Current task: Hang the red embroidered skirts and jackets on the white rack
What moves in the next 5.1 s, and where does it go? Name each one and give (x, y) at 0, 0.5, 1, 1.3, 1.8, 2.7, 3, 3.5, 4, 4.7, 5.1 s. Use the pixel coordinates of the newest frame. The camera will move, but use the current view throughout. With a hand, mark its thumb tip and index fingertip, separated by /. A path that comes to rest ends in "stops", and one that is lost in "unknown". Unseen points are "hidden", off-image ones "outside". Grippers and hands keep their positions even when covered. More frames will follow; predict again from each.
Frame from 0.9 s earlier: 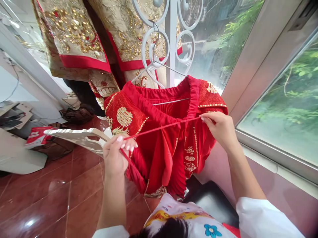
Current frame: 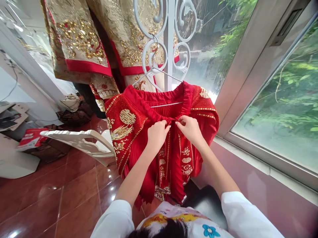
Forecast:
left hand: (169, 126)/(167, 127) (149, 109)/(147, 111) (149, 118)/(154, 120) (150, 110)/(144, 119) (137, 110)/(139, 110) (163, 97)/(164, 99) (162, 101)/(163, 103) (156, 103)/(156, 103) (154, 104)/(155, 103) (153, 104)/(152, 101) (146, 100)/(144, 99)
right hand: (178, 122)/(177, 124) (193, 101)/(192, 105) (186, 106)/(182, 109) (176, 106)/(180, 110) (185, 108)/(188, 114) (168, 96)/(162, 94) (168, 97)/(165, 100) (175, 96)/(173, 98) (184, 106)/(180, 105) (181, 99)/(181, 101) (191, 95)/(190, 97)

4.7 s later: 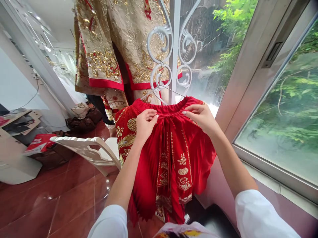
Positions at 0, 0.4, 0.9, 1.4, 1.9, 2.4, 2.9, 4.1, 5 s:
red pleated embroidered skirt: (169, 156) (168, 155) (169, 153) (171, 153) (169, 151) (168, 147) (167, 148) (167, 147) (168, 151)
left hand: (158, 116)/(157, 113) (152, 112)/(151, 112) (138, 103)/(138, 101) (138, 101)/(137, 106) (158, 137)/(150, 132) (153, 142)/(156, 142) (156, 148)/(156, 143) (167, 159)/(168, 159) (167, 149)/(168, 151)
right hand: (184, 112)/(184, 114) (193, 109)/(192, 110) (192, 98)/(189, 97) (189, 96)/(187, 99) (186, 131)/(188, 125) (186, 140)/(187, 131) (169, 152)/(168, 150) (168, 154)/(168, 159) (166, 143)/(167, 149)

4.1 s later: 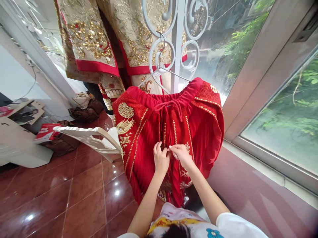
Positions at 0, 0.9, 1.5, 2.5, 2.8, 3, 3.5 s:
red pleated embroidered skirt: (169, 139) (169, 144) (171, 145) (171, 146) (170, 148) (169, 147) (154, 146)
left hand: (168, 151)/(170, 151) (168, 141)/(169, 143) (170, 143)/(170, 145) (128, 90)/(126, 102) (123, 99)/(124, 98) (122, 107)/(120, 105) (184, 161)/(186, 154)
right hand: (169, 146)/(170, 152) (168, 135)/(168, 141) (166, 112)/(166, 110) (203, 84)/(212, 93) (211, 88)/(206, 95) (212, 92)/(205, 95) (210, 151)/(212, 144)

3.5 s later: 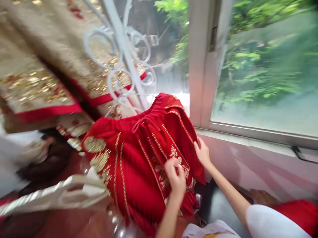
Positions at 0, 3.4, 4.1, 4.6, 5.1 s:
red pleated embroidered skirt: (147, 165) (159, 164) stops
red jacket with gold embroidery: (296, 217) outside (76, 160) (109, 176) (118, 178)
left hand: (179, 166)/(178, 159) outside (83, 134)/(81, 124) (101, 138)/(90, 135) (119, 124)/(113, 124)
right hand: (195, 146)/(194, 139) outside (88, 96)/(97, 96) (96, 109)/(98, 108) (107, 108)/(105, 109)

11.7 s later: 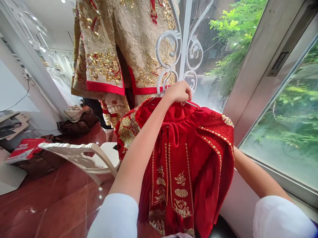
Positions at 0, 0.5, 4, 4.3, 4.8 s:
red jacket with gold embroidery: (178, 114) (201, 98) (175, 138) (177, 141) (175, 141)
left hand: (184, 101)/(190, 102) (195, 92)/(198, 92) (159, 134)/(147, 120) (155, 135)/(143, 124) (114, 129)/(109, 125)

